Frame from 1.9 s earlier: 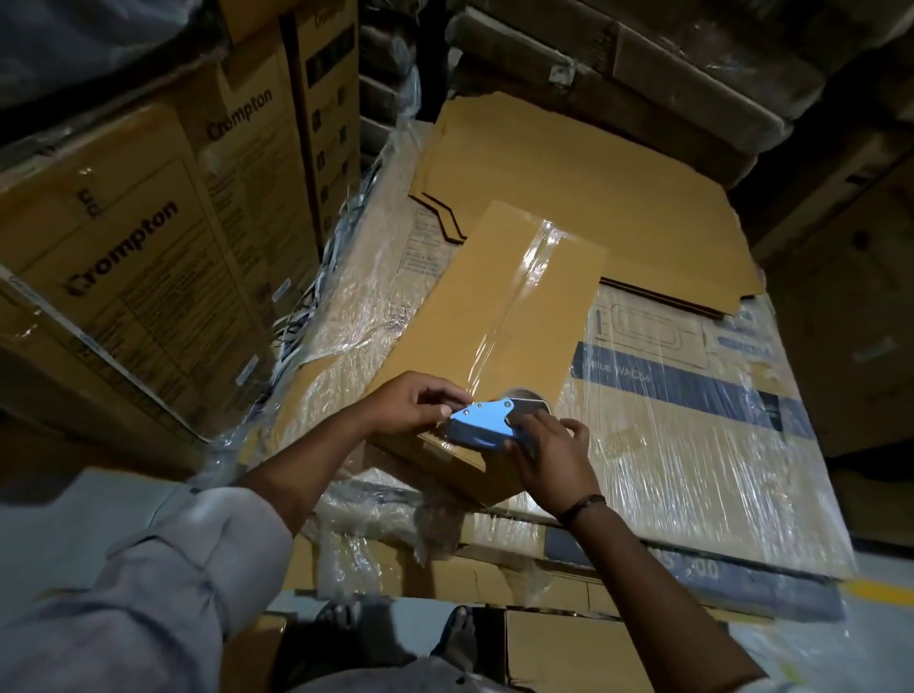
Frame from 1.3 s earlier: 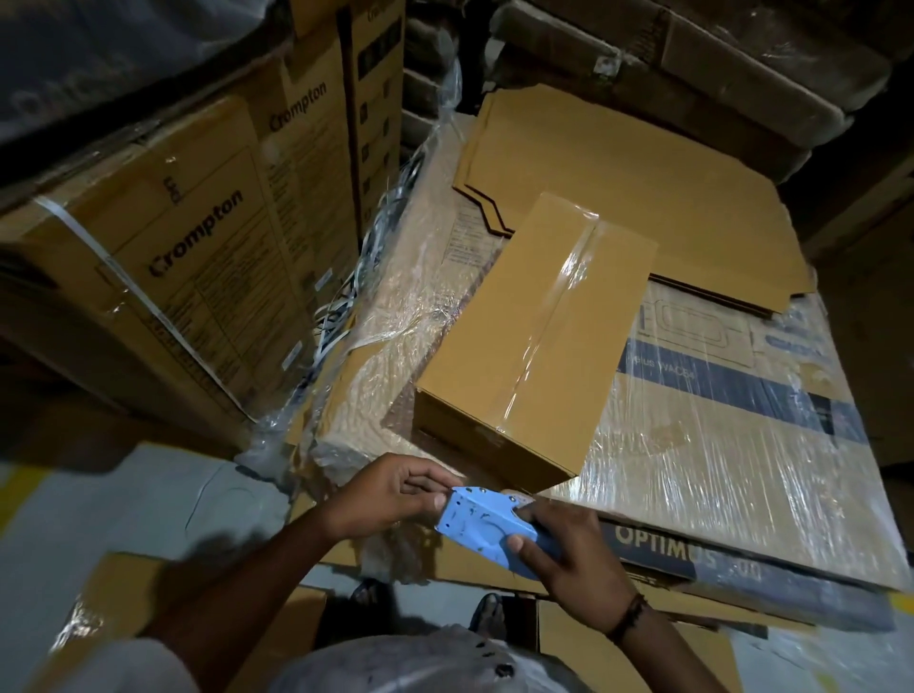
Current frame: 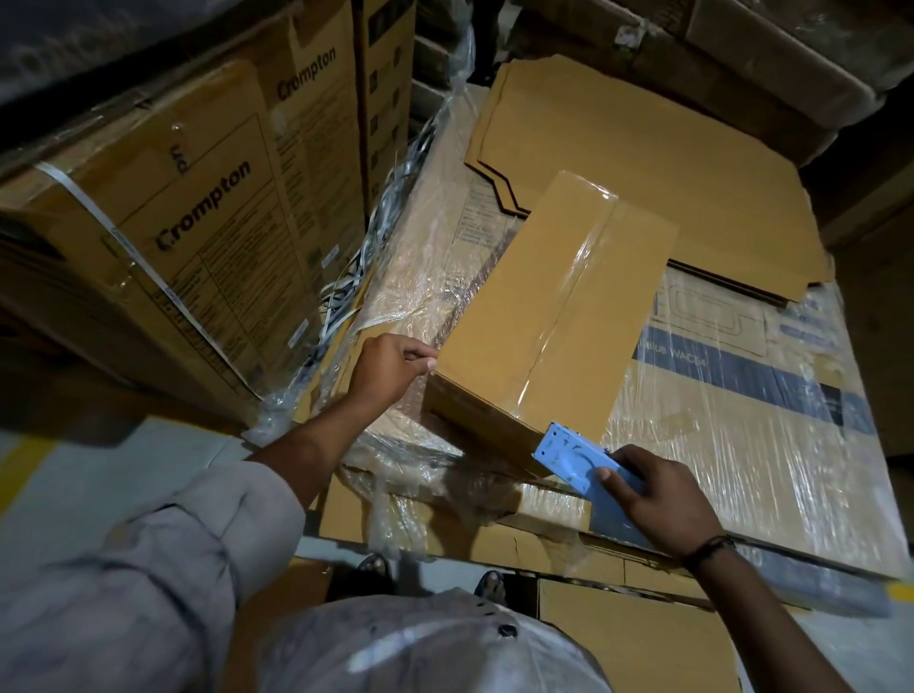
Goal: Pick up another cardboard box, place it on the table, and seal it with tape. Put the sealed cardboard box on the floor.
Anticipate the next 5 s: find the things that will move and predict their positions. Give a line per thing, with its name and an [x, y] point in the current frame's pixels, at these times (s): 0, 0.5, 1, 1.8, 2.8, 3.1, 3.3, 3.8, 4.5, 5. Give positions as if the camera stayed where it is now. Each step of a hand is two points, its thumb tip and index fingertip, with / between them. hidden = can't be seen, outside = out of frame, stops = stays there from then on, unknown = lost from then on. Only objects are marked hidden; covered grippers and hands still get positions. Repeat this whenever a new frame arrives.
blue tape dispenser: [583, 463] [585, 459] [585, 479] [637, 513] [610, 496] [614, 486] [650, 454] [633, 452] [638, 461] [638, 461]
long brown cardboard box: [557, 314] [557, 314] [563, 310] [562, 315] [554, 308] [550, 311] [552, 315] [546, 319] [560, 317] [348, 438]
left hand: [432, 366]/[434, 356] [434, 359]/[408, 306] [490, 407]/[492, 346] [490, 423]/[492, 347] [602, 472]/[621, 427] [597, 470]/[597, 450] [603, 475]/[601, 460] [621, 465]/[612, 397] [493, 373]/[436, 362] [342, 617]/[304, 613]
right hand: [601, 470]/[608, 476] [602, 461]/[612, 467] [603, 472]/[614, 480] [658, 511]/[668, 514] [637, 504]/[651, 507] [636, 484]/[652, 491] [664, 462]/[668, 481] [640, 459]/[648, 475] [590, 413]/[611, 412] [458, 549]/[453, 503]

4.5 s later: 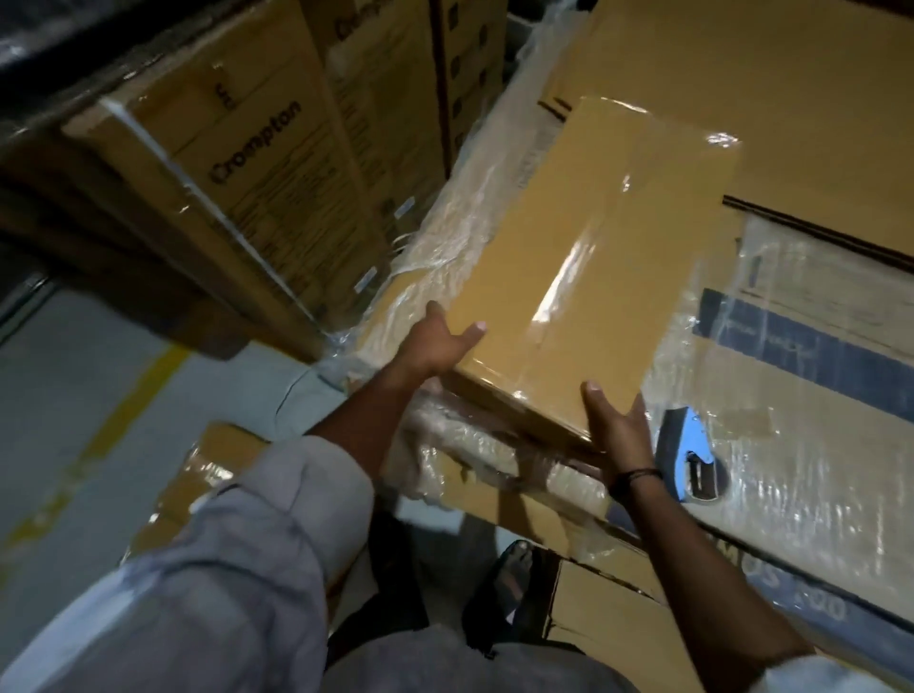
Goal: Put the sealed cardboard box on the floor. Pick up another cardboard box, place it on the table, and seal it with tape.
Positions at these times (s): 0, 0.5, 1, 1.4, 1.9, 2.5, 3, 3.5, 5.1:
long brown cardboard box: [593, 272] [318, 379] [84, 581] [109, 655] [118, 673] [120, 648] hidden hidden hidden
left hand: [486, 321]/[437, 306] [292, 519]/[284, 512] [134, 689]/outside outside outside outside [476, 618]/[482, 595] outside unknown
right hand: [585, 378]/[634, 388] [409, 488]/[419, 445] [200, 597]/[221, 541] [212, 657]/[230, 608] [244, 661]/[229, 631] [278, 642]/[292, 607] outside/[525, 690] outside unknown

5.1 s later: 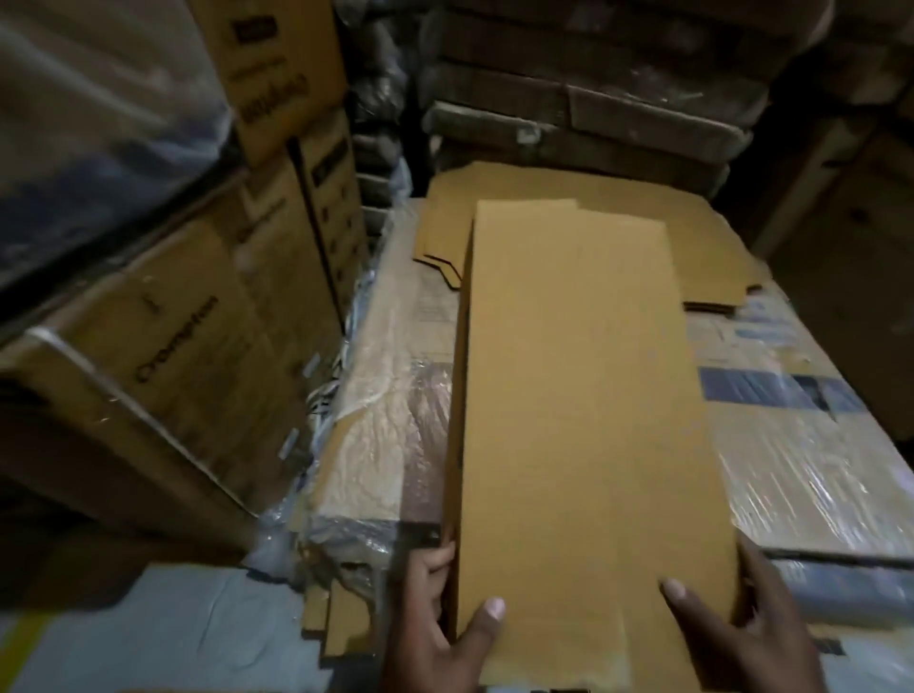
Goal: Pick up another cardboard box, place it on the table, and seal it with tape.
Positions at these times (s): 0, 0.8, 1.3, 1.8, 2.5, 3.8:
blue tape dispenser: hidden [629, 460] [626, 411] [622, 334] [445, 390] [453, 395]
long brown cardboard box: hidden [548, 396] [521, 399] [483, 399] [458, 425] [471, 434]

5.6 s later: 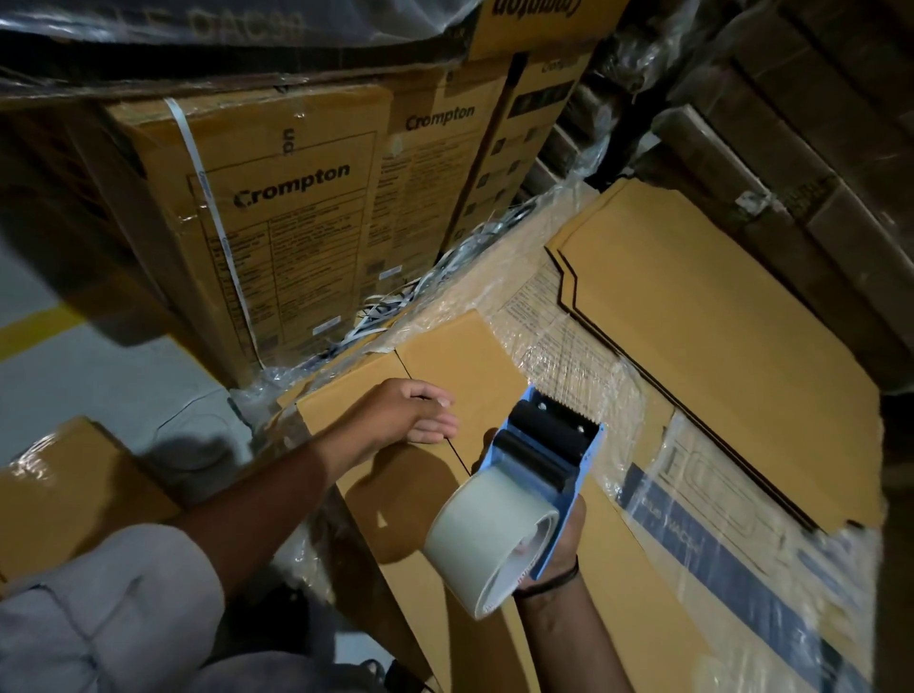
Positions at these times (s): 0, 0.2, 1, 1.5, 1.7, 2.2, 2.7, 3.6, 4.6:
blue tape dispenser: hidden hidden [480, 463] [471, 466] [469, 464] [467, 463] [464, 465] [457, 462] [464, 431]

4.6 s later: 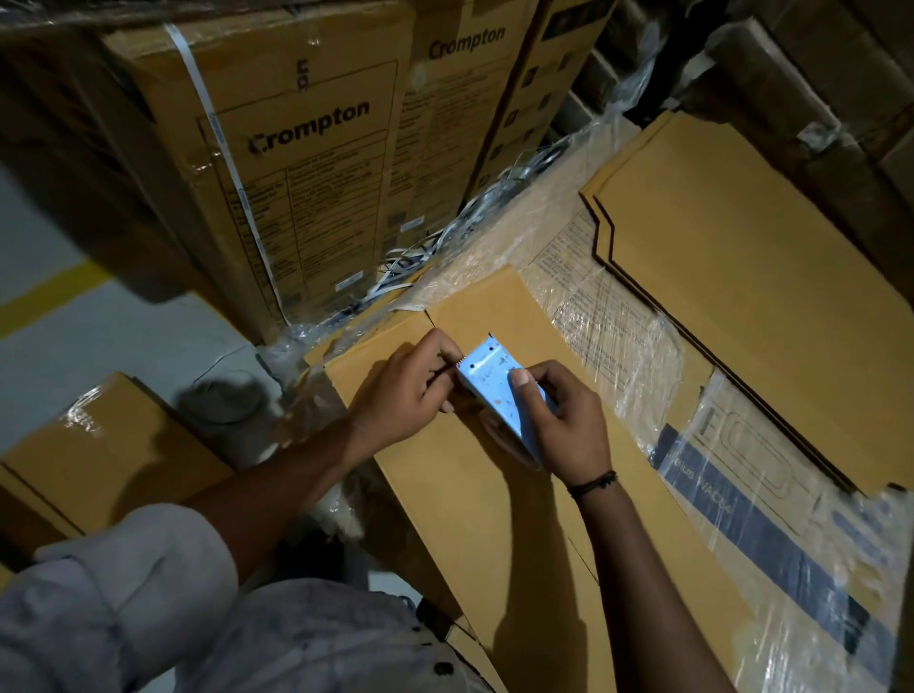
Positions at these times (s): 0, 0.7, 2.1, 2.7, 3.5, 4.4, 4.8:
blue tape dispenser: [504, 397] [497, 400] [491, 389] [489, 390] [663, 630] outside outside
long brown cardboard box: [528, 483] [528, 483] [528, 483] [541, 488] [529, 504] [536, 501] [534, 496]
left hand: [454, 367]/[453, 363] [463, 357]/[476, 363] [407, 283]/[410, 280] [422, 283]/[411, 299] [455, 297]/[446, 308] [459, 302]/[438, 323] [460, 299]/[433, 318]
right hand: [519, 371]/[522, 392] [512, 381]/[515, 396] [505, 365]/[516, 382] [503, 367]/[513, 381] [679, 615]/[674, 619] outside outside

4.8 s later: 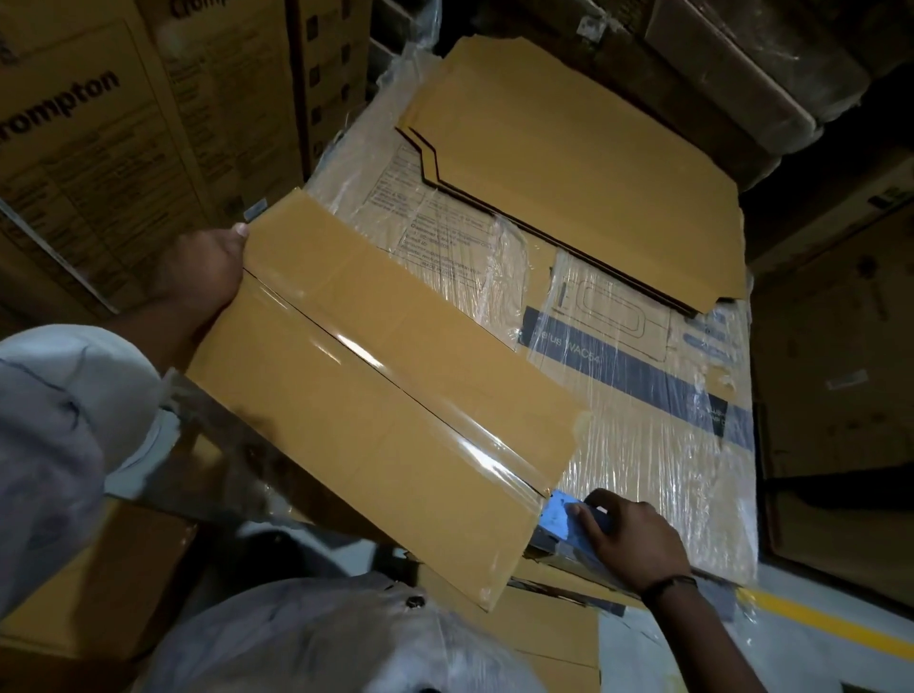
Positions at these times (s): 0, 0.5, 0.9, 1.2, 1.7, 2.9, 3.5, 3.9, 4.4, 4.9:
blue tape dispenser: [574, 526] [566, 529] [572, 544] [486, 474] [439, 469] [384, 497] [354, 494] [337, 436] [388, 403] [379, 403]
long brown cardboard box: [388, 386] [365, 384] [360, 377] [320, 302] [305, 292] [425, 282] stops
left hand: [239, 222]/[236, 256] [483, 422]/[444, 358] [551, 505]/[546, 431] [473, 434]/[495, 371] [431, 411]/[452, 353] [340, 383]/[365, 347] [320, 469]/[336, 461] [301, 395]/[289, 317] [254, 319]/[224, 254] [258, 321]/[221, 252]
right hand: [576, 504]/[588, 510] [567, 504]/[584, 518] [572, 513]/[585, 538] [500, 456]/[509, 472] [436, 465]/[455, 456] [388, 470]/[410, 478] [344, 467]/[373, 482] [332, 415]/[361, 421] [386, 382]/[414, 388] [375, 379]/[402, 385]

